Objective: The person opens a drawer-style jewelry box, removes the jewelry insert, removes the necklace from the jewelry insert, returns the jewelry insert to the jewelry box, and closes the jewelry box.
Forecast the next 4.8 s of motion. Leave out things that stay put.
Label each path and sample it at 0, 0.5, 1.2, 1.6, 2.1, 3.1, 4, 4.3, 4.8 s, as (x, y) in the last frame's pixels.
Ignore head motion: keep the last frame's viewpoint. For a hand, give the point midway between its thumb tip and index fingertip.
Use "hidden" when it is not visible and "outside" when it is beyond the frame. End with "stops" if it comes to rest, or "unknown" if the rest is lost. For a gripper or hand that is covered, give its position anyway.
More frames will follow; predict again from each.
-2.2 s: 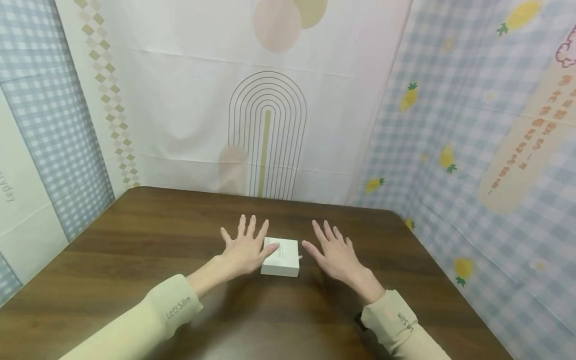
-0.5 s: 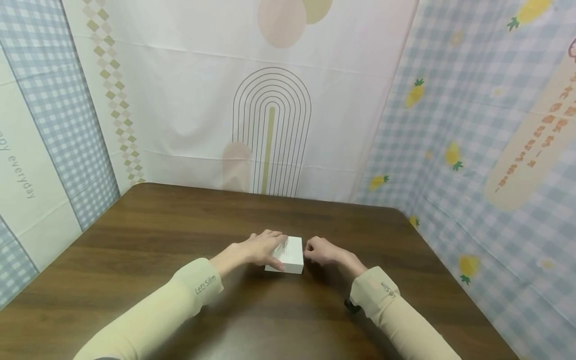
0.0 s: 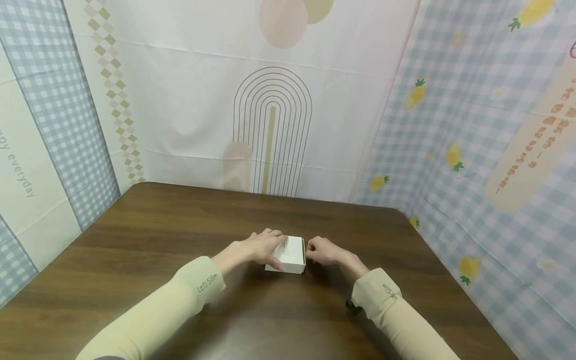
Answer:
tan jewelry box drawer: (304, 253) (306, 254) (309, 255) (310, 255) (312, 256) (316, 256) stops
right hand: (312, 256) (316, 254) (321, 255) (324, 255) (328, 256) (335, 256) (338, 256) (334, 247) (324, 250)

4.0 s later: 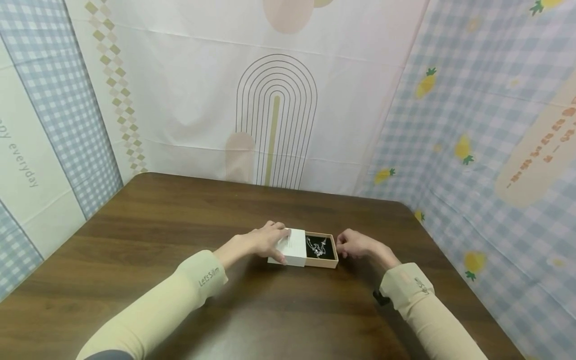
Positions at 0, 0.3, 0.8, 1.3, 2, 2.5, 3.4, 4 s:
black square jewelry insert: (320, 248) (320, 248) (319, 248) (318, 248) (320, 244) (325, 237) (328, 212) (330, 212)
silver necklace: (318, 247) (318, 247) (318, 247) (318, 247) (318, 243) (323, 236) (326, 211) (328, 212)
left hand: (292, 247) (292, 247) (292, 247) (292, 247) (292, 247) (292, 247) (296, 234) (315, 202)
right hand: (342, 251) (338, 242) (327, 245) (329, 244) (331, 235) (336, 225) (341, 202) (341, 201)

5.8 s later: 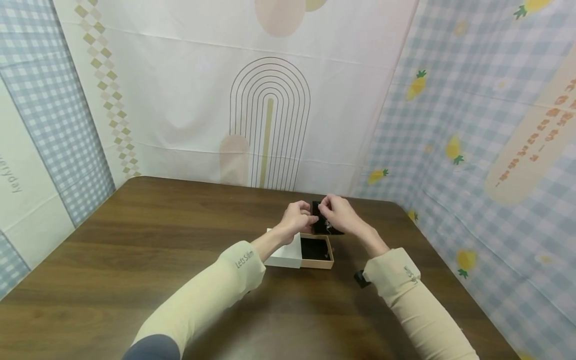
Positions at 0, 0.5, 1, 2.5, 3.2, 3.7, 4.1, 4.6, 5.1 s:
silver necklace: (328, 223) (328, 219) (329, 215) (350, 188) (362, 184) (369, 195) (375, 201) (377, 210) (376, 220)
left hand: (318, 213) (318, 217) (317, 218) (317, 224) (318, 225) (316, 220) (315, 216) stops
right hand: (323, 207) (330, 197) (338, 190) (363, 164) (372, 162) (380, 172) (386, 184) (389, 195) (391, 205)

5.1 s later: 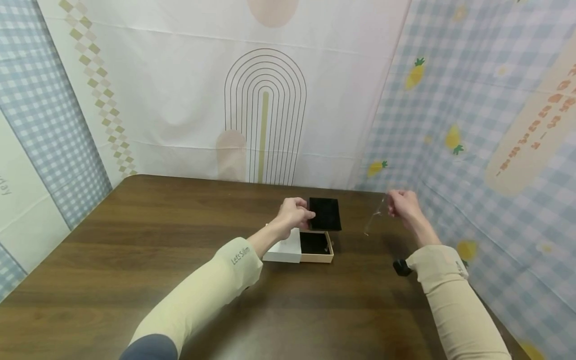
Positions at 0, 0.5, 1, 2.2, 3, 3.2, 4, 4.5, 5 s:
black square jewelry insert: (325, 214) (323, 214) (322, 214) (321, 213) (326, 212) (326, 214) (326, 228) (328, 235) (325, 239)
silver necklace: (375, 214) (372, 220) (369, 228) (367, 234) (367, 234) (367, 234) (367, 234) (367, 234) hidden
left hand: (314, 209) (313, 209) (311, 209) (311, 209) (316, 207) (315, 208) (300, 239) stops
right hand: (390, 198) (386, 206) (383, 215) (380, 223) (338, 209) (337, 211) (338, 225) (342, 231) (339, 235)

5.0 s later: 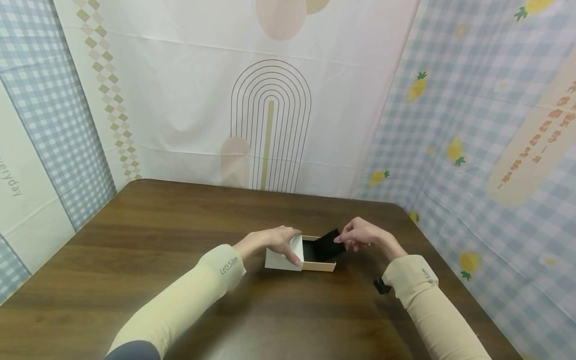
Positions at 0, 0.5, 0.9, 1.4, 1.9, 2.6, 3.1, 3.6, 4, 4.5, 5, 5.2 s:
black square jewelry insert: (328, 246) (321, 247) (317, 249) (316, 251) stops
right hand: (342, 243) (337, 246) (332, 247) (332, 248) (334, 245) (339, 253) stops

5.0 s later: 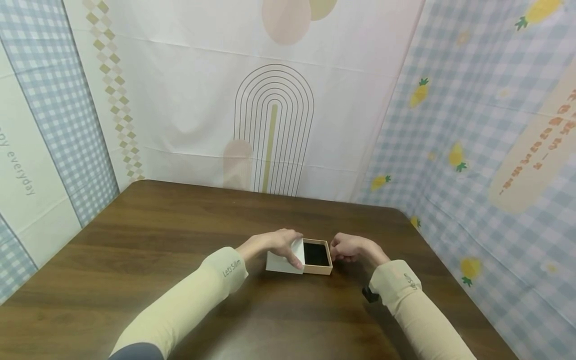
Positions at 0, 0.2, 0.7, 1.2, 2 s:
right hand: (337, 258) (336, 258) (332, 257) (327, 257) (317, 255)

